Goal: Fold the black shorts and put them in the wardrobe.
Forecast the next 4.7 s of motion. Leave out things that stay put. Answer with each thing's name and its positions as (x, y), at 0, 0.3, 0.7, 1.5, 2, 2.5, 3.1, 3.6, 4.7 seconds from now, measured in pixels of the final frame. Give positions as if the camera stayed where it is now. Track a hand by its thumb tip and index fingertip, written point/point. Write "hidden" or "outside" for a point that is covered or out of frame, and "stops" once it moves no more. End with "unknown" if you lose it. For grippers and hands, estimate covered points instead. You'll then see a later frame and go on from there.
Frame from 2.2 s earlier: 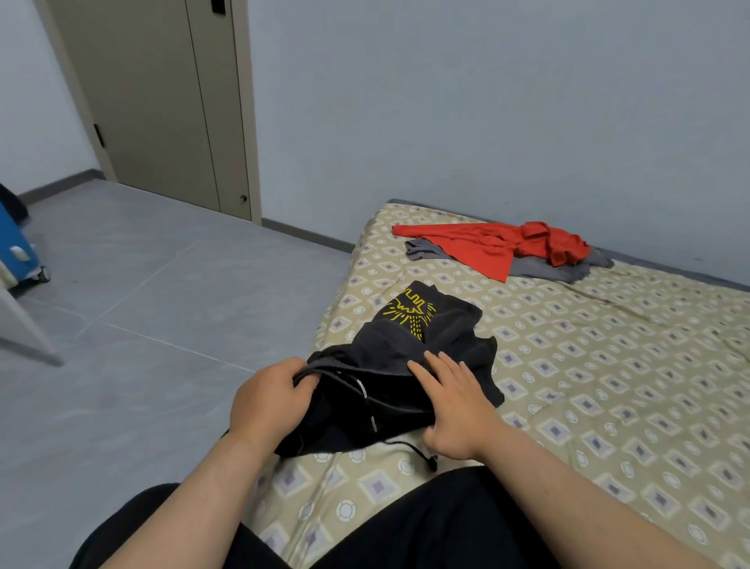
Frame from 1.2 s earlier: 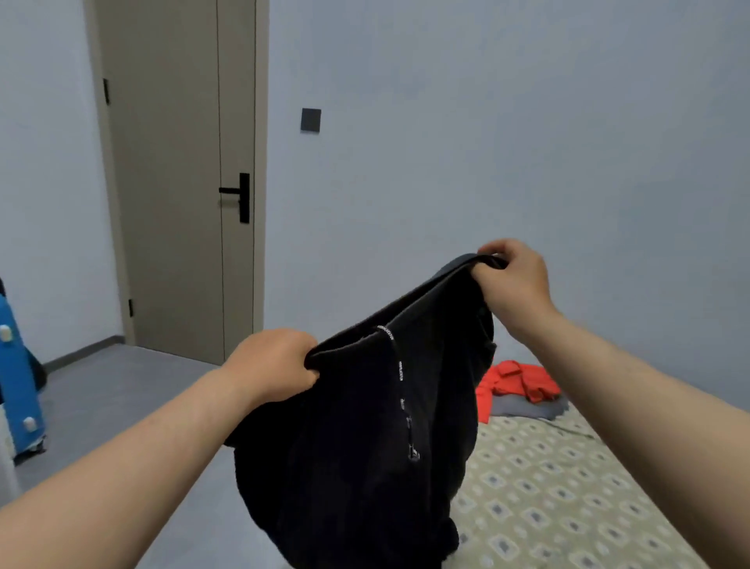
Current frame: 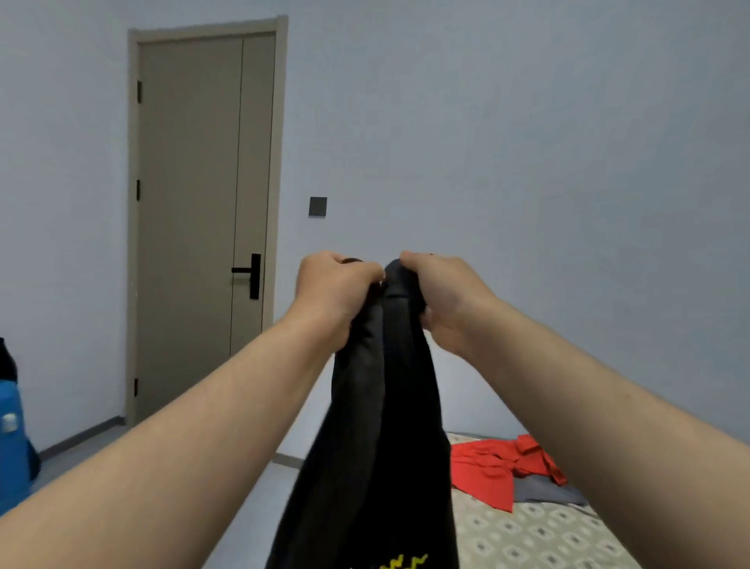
black shorts with yellow print: (381, 452) (385, 448) (393, 455) (397, 470) (357, 483) (385, 493) (402, 491) (415, 498) (364, 521)
left hand: (376, 279)/(372, 274) (355, 277)/(388, 288) (346, 317)/(370, 315) (342, 351)/(341, 354) (306, 406)/(326, 408) (355, 463)/(386, 435) (351, 431)/(339, 444) (369, 465)/(362, 445) (333, 400)/(315, 400)
right hand: (398, 267)/(392, 274) (382, 279)/(373, 288) (422, 320)/(405, 307) (440, 348)/(430, 296) (409, 378)/(404, 377) (415, 378)/(405, 374) (443, 376)/(435, 371) (465, 374)/(458, 369) (440, 424)/(440, 413)

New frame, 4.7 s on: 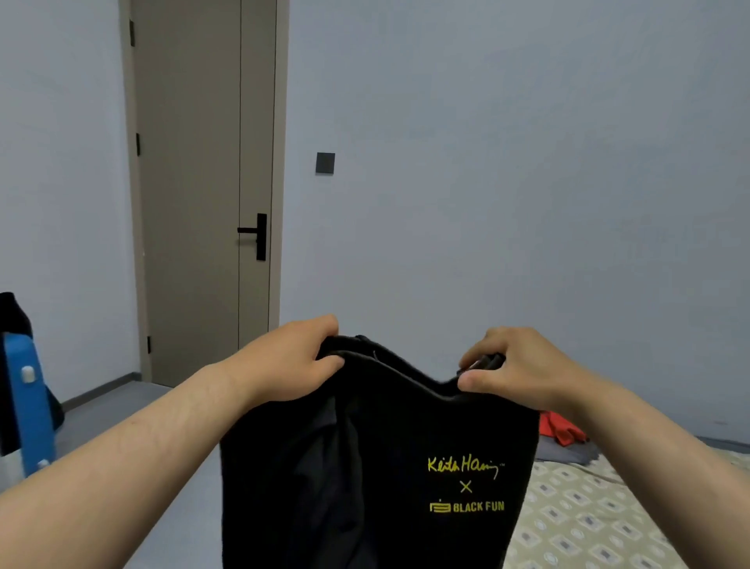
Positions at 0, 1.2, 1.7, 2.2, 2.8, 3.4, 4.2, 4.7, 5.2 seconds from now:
black shorts with yellow print: (375, 475) (429, 472) (448, 464) (456, 471) (377, 445) (383, 454) (406, 470) outside outside
left hand: (342, 356)/(324, 355) (347, 386)/(327, 389) (400, 405)/(413, 406) (424, 393)/(414, 411) (351, 347)/(308, 322) (348, 333)/(337, 303) (326, 552)/(330, 518) (345, 485)/(321, 510) (428, 522)/(425, 502)
right hand: (457, 381)/(456, 371) (481, 299)/(484, 306) (468, 289)/(473, 297) (469, 301)/(473, 312) (451, 367)/(457, 353) (448, 352)/(440, 337) (442, 316)/(436, 319) (513, 502)/(498, 472) outside/(606, 563)

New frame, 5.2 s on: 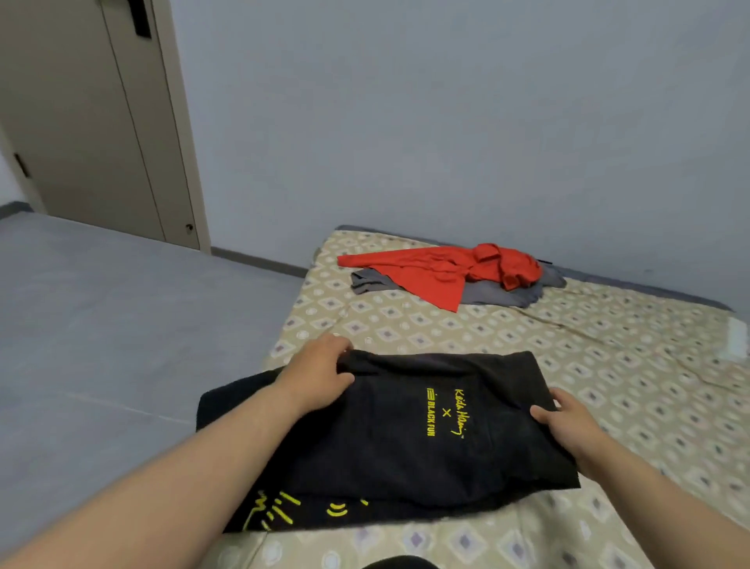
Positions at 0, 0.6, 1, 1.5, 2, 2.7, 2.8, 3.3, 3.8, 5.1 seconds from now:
black shorts with yellow print: (393, 440) (410, 453) (401, 453) (400, 462) (395, 461) (389, 459) (391, 459) (397, 456) (305, 471) (364, 473)
left hand: (352, 373)/(351, 352) (254, 466)/(246, 437) (240, 496)/(242, 470) (265, 492)/(266, 478) (239, 480)/(231, 475) (228, 410)/(231, 418) (244, 418)/(236, 437) (256, 448)/(268, 414) (123, 443)/(132, 390) (264, 492)/(264, 484)
right hand: (532, 414)/(529, 401) (316, 481)/(319, 451) (334, 465)/(330, 464) (301, 535)/(312, 509) (298, 535)/(301, 524) (257, 544)/(262, 535) (254, 538)/(265, 532) (313, 468)/(314, 470) (317, 467)/(314, 443) (364, 451)/(353, 447)

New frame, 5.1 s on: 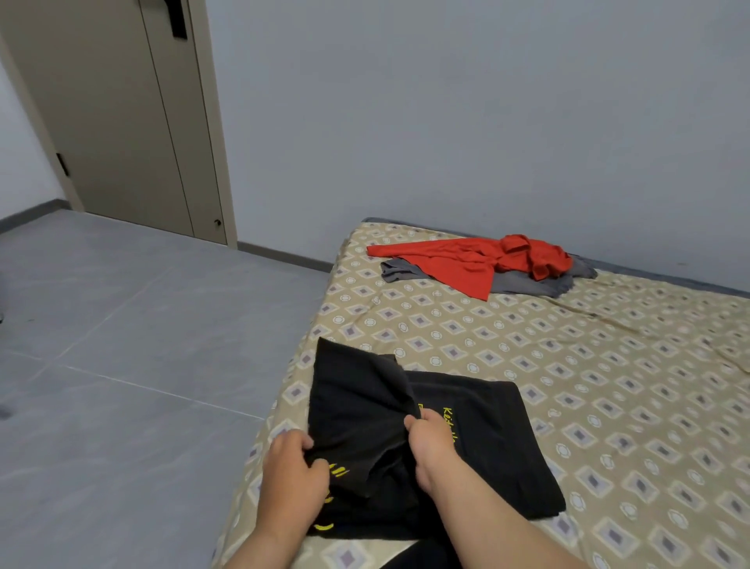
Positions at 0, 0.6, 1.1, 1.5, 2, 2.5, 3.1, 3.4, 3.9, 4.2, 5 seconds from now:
black shorts with yellow print: (410, 446) (416, 441) (418, 441) (449, 441) (436, 431) (340, 446) (345, 433) (353, 437) (223, 449) (200, 382) outside
left hand: (316, 459)/(317, 452) (361, 495)/(349, 475) (350, 511)/(344, 506) (378, 516)/(373, 478) (378, 455)/(383, 446) (262, 489)/(256, 469) (282, 446)/(280, 439) (313, 421)/(315, 415) (220, 359)/(273, 376) (190, 336)/(231, 341) outside
right hand: (407, 426)/(397, 422) (428, 422)/(425, 403) (434, 434)/(421, 419) (532, 445)/(526, 437) (492, 448)/(491, 447) (400, 459)/(390, 441) (393, 419)/(381, 373) (382, 422)/(363, 368) (220, 429)/(198, 402) (238, 366)/(199, 359) (91, 169)/(92, 185)

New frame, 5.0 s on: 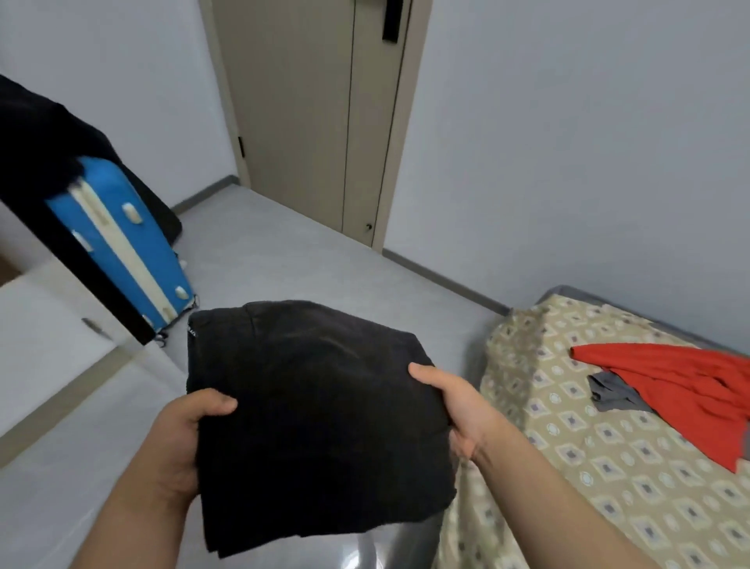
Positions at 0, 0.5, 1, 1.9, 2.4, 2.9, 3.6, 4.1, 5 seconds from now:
left hand: (230, 408)/(269, 390) outside unknown
right hand: (404, 377)/(388, 373) outside unknown

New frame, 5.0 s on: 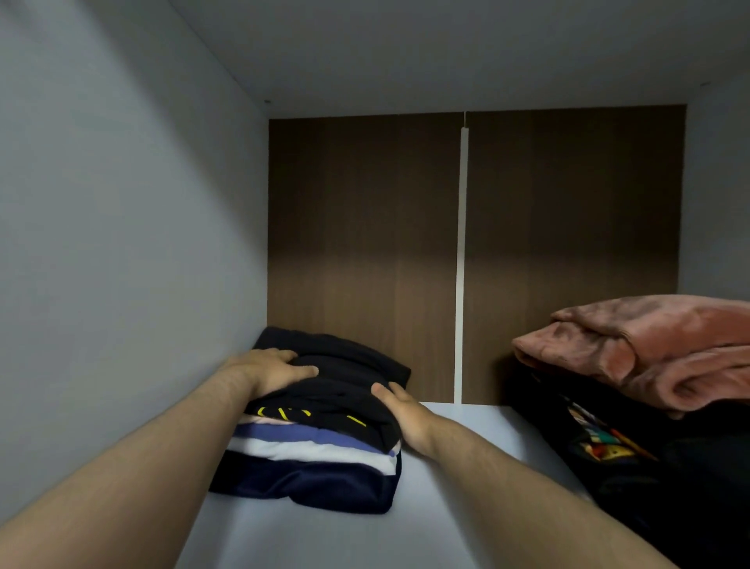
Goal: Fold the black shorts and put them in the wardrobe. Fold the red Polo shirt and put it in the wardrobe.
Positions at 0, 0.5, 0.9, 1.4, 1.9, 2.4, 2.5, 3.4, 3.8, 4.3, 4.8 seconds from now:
black shorts with yellow print: (328, 381) (343, 393) (368, 429) hidden hidden hidden hidden hidden hidden hidden hidden
left hand: (318, 366)/(295, 353) (282, 388)/(279, 364) (332, 429)/(328, 376) (408, 550)/(415, 469) outside unknown
right hand: (374, 378)/(389, 379) (411, 424)/(412, 427) (488, 449)/(475, 414) outside/(556, 534) unknown

